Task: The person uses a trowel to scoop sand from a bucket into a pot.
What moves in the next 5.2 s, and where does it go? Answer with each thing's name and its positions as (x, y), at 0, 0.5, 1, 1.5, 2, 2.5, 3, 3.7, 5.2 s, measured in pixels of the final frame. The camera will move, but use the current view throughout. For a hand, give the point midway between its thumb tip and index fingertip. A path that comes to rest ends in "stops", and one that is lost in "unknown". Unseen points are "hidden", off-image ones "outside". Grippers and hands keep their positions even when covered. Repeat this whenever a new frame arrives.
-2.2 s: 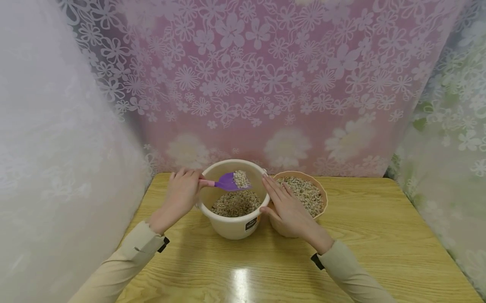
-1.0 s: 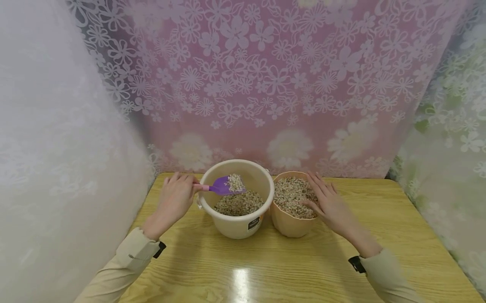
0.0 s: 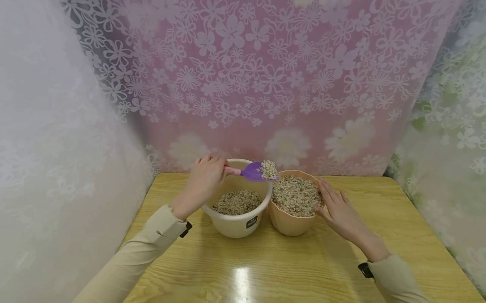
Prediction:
purple trowel with pink handle: (253, 172) (281, 181) (291, 190) (289, 192) (284, 167) (246, 170) (226, 182) hidden (243, 193)
left hand: (236, 170) (262, 174) (281, 179) (285, 175) (265, 158) (226, 167) (212, 174) (220, 188) (229, 188)
right hand: (320, 195) (320, 196) (320, 196) (320, 196) (320, 197) (320, 197) (283, 190) (265, 193) (265, 193)

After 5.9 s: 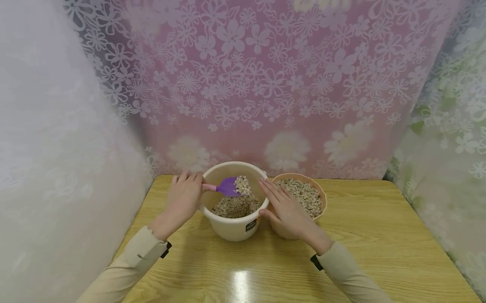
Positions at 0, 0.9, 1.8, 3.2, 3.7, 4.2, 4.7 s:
purple trowel with pink handle: (227, 187) (220, 193) (222, 188) (285, 182) (284, 177) (274, 156) (231, 165)
left hand: (213, 186) (206, 193) (207, 187) (276, 175) (278, 163) (254, 148) (212, 161)
right hand: (265, 196) (277, 194) (320, 199) (320, 199) (320, 199) (320, 199) (310, 197)

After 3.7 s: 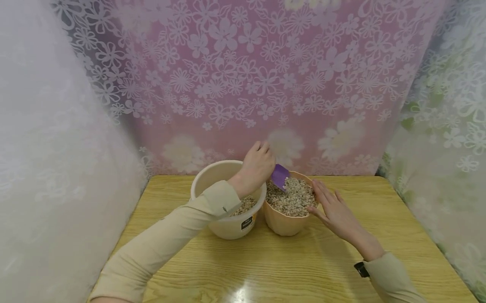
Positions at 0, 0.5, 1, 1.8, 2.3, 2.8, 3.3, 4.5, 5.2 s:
purple trowel with pink handle: (278, 174) (268, 154) (225, 164) (212, 202) (224, 197) (236, 196) (235, 201) (220, 183) (217, 189)
left hand: (272, 161) (248, 146) (206, 160) (214, 184) (221, 183) (231, 181) (228, 192) (205, 182) (202, 189)
right hand: (314, 196) (314, 196) (303, 194) (263, 194) stops

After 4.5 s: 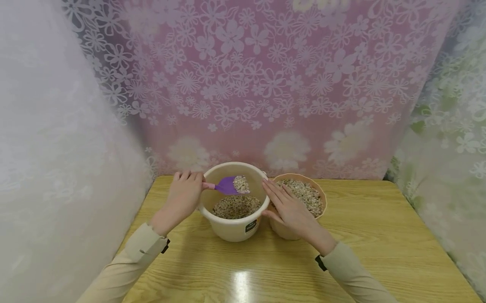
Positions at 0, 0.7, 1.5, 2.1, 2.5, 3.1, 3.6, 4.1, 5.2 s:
purple trowel with pink handle: (226, 185) (222, 191) (222, 184) (257, 171) (277, 182) (290, 194) (289, 196) (279, 171) (222, 193)
left hand: (210, 184) (207, 190) (207, 184) (239, 169) (256, 177) (280, 181) (282, 177) (259, 162) (214, 181)
right hand: (268, 198) (269, 198) (321, 200) (322, 201) unknown

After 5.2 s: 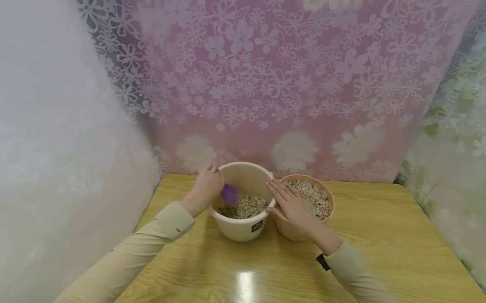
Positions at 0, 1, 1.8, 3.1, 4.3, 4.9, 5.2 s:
purple trowel with pink handle: (229, 193) (249, 196) (248, 195) (228, 192) (236, 181) (265, 173) (280, 175)
left hand: (222, 181) (246, 182) (237, 189) (212, 192) (221, 182) (248, 171) (260, 171)

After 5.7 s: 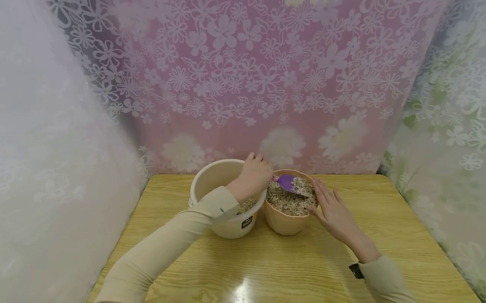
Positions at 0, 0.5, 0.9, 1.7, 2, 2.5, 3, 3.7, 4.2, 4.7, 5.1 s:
purple trowel with pink handle: (286, 182) (285, 180) (276, 176) (249, 164) (229, 175) (214, 181) (214, 193) (224, 196) (233, 196) (236, 199) (231, 189)
left hand: (273, 174) (280, 174) (268, 164) (230, 158) (212, 170) (201, 174) (207, 184) (221, 183) (227, 183) (222, 190) (216, 188)

